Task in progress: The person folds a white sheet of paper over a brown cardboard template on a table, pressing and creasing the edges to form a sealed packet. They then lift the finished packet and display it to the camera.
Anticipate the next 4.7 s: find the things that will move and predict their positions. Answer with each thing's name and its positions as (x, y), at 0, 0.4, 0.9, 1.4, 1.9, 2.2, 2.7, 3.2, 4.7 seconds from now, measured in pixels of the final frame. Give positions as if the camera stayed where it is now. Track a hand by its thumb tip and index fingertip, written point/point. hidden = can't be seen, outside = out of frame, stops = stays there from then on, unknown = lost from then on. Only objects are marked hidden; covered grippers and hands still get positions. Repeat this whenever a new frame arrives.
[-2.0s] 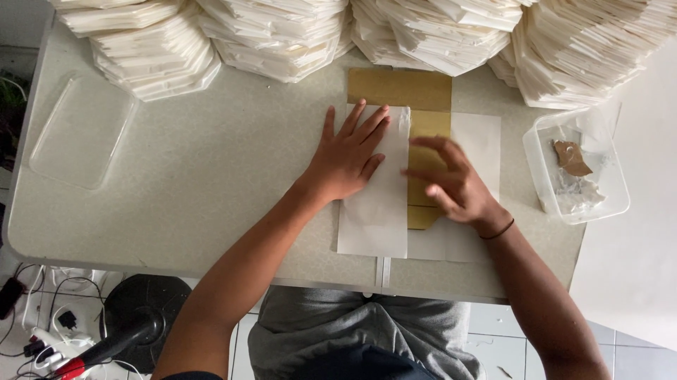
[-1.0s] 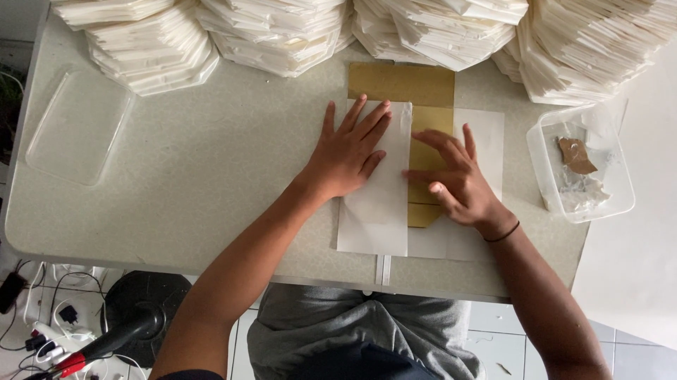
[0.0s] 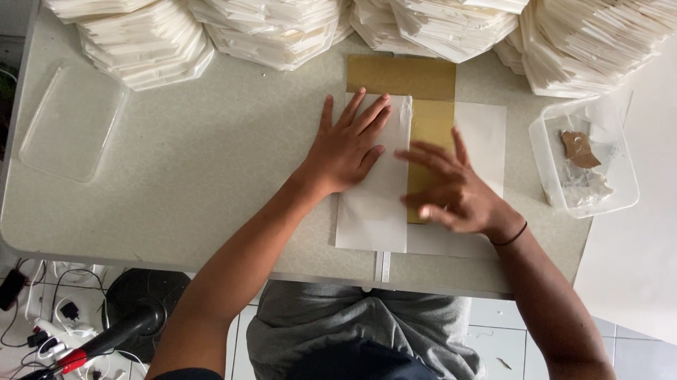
right hand: (420, 217)/(411, 213) (424, 160)/(409, 133) (415, 136)/(406, 104) (413, 130)/(403, 110) (415, 154)/(402, 149) (445, 179)/(404, 170) (415, 221)/(399, 196) (421, 216)/(400, 194) (399, 261)/(398, 217)

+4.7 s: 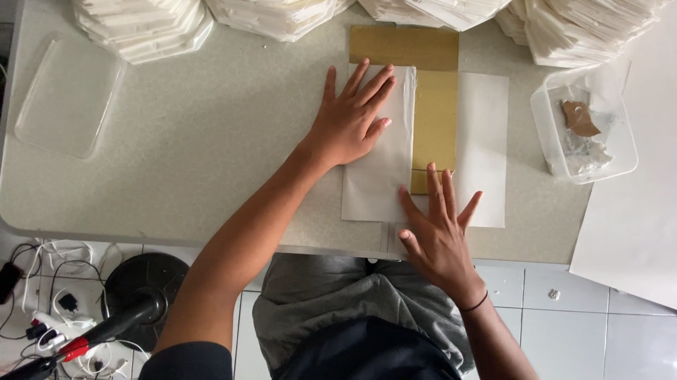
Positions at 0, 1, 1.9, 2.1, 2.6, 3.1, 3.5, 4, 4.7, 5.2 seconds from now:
right hand: (399, 234)/(397, 192) (396, 222)/(406, 173) (395, 222)/(399, 173) (393, 234)/(401, 189) (408, 244)/(411, 206) (407, 258)/(407, 229) (503, 208)/(517, 173) (507, 185)/(509, 161) (551, 167)/(550, 128) (531, 87)/(509, 50)

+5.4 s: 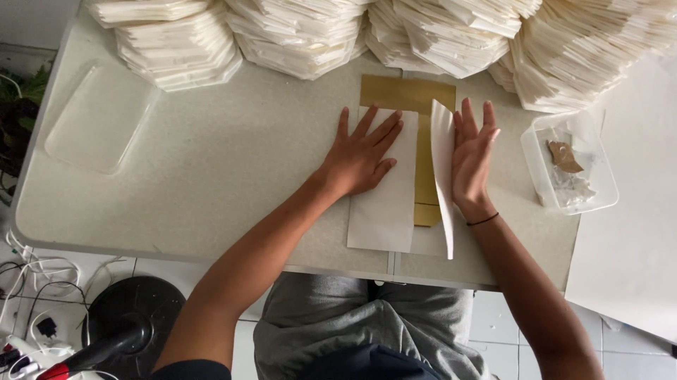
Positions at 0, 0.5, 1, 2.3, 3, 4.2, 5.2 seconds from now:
brown cardboard template: (423, 127) (423, 127) (423, 127) (423, 127) (423, 127) (423, 127) (411, 90)
left hand: (395, 158)/(401, 124) (395, 161)/(402, 126) (397, 163)/(412, 139) (395, 168)/(408, 141) (393, 164)/(406, 142) (395, 168)/(410, 139) (375, 134)/(362, 90)
right hand: (502, 133)/(489, 103) (441, 132)/(457, 96) (395, 158)/(426, 103) (408, 363)/(410, 294) (395, 143)/(422, 85) (453, 325)/(434, 240) (416, 141)/(470, 82)

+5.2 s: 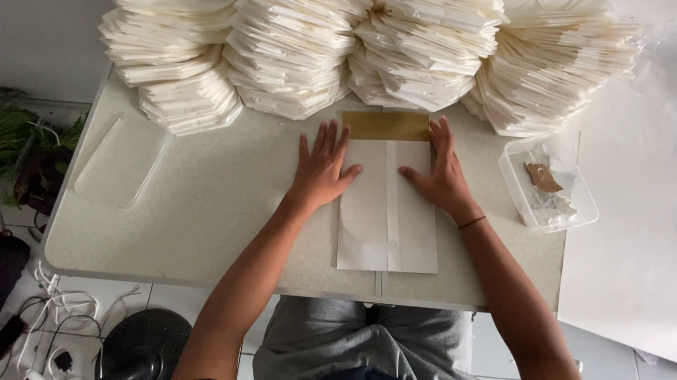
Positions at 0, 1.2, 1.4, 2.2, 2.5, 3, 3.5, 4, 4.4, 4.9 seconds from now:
white paper sheet: (388, 204) (379, 202) (379, 201) (380, 203) (379, 201) (384, 199) (387, 192) (388, 185) (390, 184) (385, 189)
brown cardboard template: (386, 127) (380, 129) (380, 130) (367, 131) stops
left hand: (361, 166)/(348, 128) (369, 195)/(372, 174) (367, 193)/(373, 173) (365, 187)/(371, 176) (365, 186)/(373, 173) (380, 207)/(386, 182) (393, 217)/(394, 194) (384, 239)/(394, 200) (376, 221)/(376, 204) (389, 207)/(375, 200)
right hand: (400, 172)/(444, 117) (390, 298)/(368, 195) (378, 284)/(356, 206) (381, 292)/(379, 208) (368, 327)/(373, 249) (402, 263)/(411, 221) (424, 245)/(411, 199) (410, 226)/(422, 175) (404, 220)/(433, 171) (402, 243)/(395, 202)

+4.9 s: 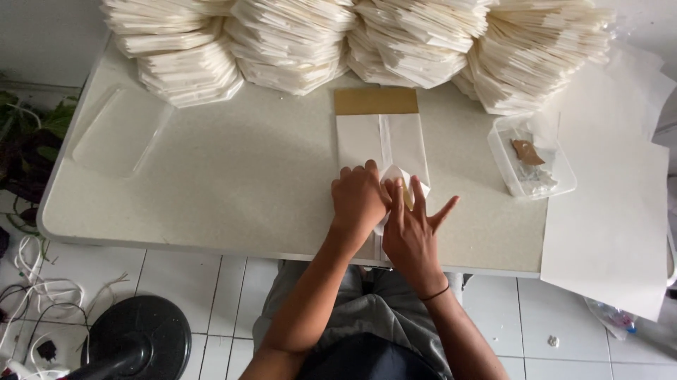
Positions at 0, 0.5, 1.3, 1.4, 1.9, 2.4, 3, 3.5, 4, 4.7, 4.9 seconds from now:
left hand: (387, 187)/(373, 181) (361, 196)/(362, 172) (367, 174)/(358, 166) (367, 168)/(360, 163) (372, 160)/(360, 163) (372, 156)/(359, 163) (375, 161)/(361, 161) (373, 160)/(361, 161) (374, 158)/(359, 158) (372, 161)/(352, 156) (375, 159)/(353, 157)
right hand: (400, 222)/(395, 180) (399, 215)/(377, 164) (409, 181)/(429, 132) (404, 175)/(424, 130) (383, 161)/(402, 122) (374, 151)/(396, 116) (412, 180)/(429, 149) (383, 224)/(418, 182) (353, 253)/(358, 204) (365, 298)/(359, 240) (388, 286)/(384, 235)

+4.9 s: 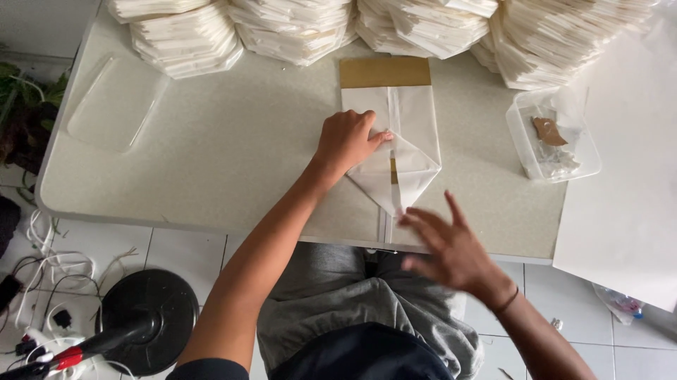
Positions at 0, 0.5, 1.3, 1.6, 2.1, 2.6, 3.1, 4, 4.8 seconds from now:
white paper sheet: (391, 145) (395, 142) (396, 141) (395, 141) (396, 140) (395, 143) (396, 144) (399, 153) (397, 174)
brown cardboard template: (385, 73) (385, 73) (385, 73) (385, 73) (385, 73) (385, 73) (385, 73) (426, 57) (421, 66)
left hand: (385, 138)/(363, 136) (372, 148)/(368, 149) (377, 153)/(380, 151) (375, 154)/(378, 148) (376, 156)/(375, 155) (378, 161)/(375, 162) (379, 182)/(383, 162) (384, 204)/(395, 172) (379, 240)/(391, 216)
right hand: (396, 271)/(394, 218) (410, 163)/(432, 116) (411, 157)/(414, 113) (412, 160)/(409, 120) (409, 166)/(403, 129) (397, 161)/(402, 122) (398, 186)/(390, 146) (393, 218)/(399, 165) (404, 238)/(398, 197)

